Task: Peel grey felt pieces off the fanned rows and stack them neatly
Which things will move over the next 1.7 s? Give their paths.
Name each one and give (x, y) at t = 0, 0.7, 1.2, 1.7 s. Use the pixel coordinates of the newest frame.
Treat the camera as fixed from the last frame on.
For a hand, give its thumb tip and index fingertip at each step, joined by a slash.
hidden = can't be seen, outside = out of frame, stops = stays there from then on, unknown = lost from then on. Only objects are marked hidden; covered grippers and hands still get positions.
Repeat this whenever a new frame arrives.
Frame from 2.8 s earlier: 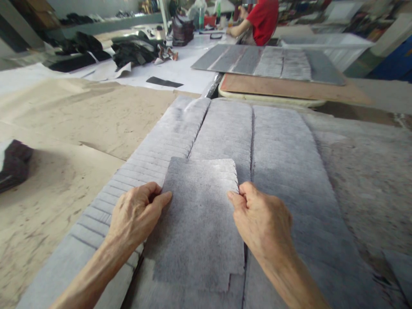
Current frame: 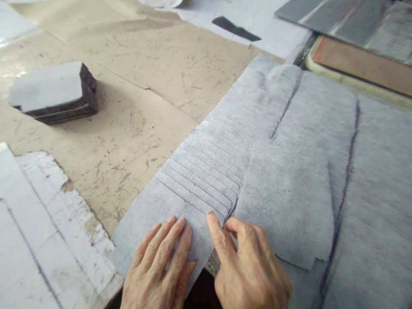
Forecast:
right hand: (230, 240)/(210, 216) (227, 217)/(212, 197) (227, 198)/(225, 188) (222, 193)/(223, 188)

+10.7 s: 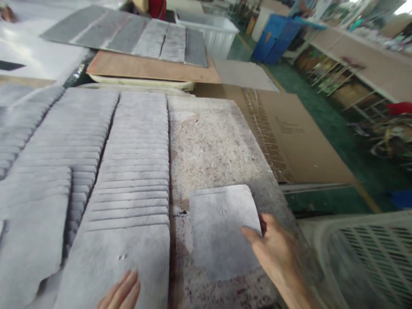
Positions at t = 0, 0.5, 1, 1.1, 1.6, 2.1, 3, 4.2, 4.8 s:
thin stack of grey felt pieces: (225, 232) (225, 230) (239, 232) (235, 225) (230, 227) (229, 231) (228, 231) hidden (193, 115)
right hand: (248, 225)/(252, 219) (252, 217)/(256, 235) (268, 220)/(263, 224) (260, 214)/(258, 218) (258, 222)/(249, 213) (259, 222)/(252, 219) (262, 229)/(250, 214) unknown

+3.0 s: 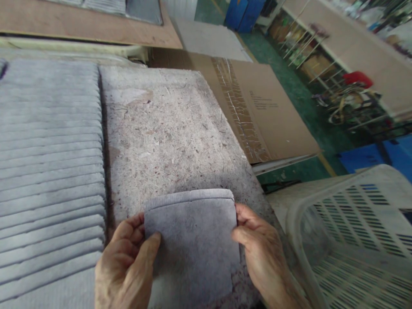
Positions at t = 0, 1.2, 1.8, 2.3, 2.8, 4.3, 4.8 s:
thin stack of grey felt pieces: (192, 247) hidden (144, 92) (140, 88) stops

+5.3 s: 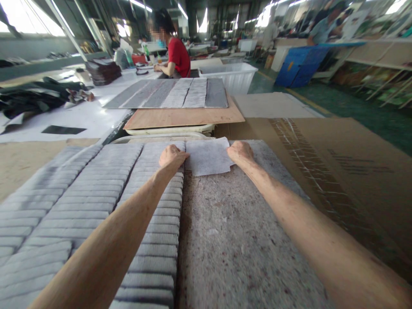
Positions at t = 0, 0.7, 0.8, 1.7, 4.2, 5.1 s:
right hand: (226, 150)/(232, 149) (226, 151)/(232, 149) (226, 151)/(232, 149) (202, 162)/(202, 155) unknown

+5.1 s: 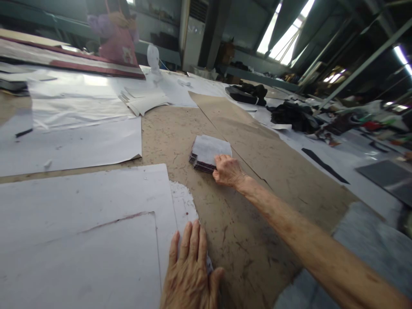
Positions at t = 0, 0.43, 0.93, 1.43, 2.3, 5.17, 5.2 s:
maroon pieces with grey felt backing: (212, 150) (212, 148) (222, 143) (246, 146) outside hidden hidden
left hand: (215, 266)/(205, 229) (215, 268)/(205, 229) (214, 266)/(205, 228) (205, 256)/(194, 224) (197, 305)/(210, 276) unknown
right hand: (211, 170)/(215, 162) (213, 166)/(216, 158) (225, 150)/(229, 147) (273, 153)/(264, 153) outside/(264, 303) unknown

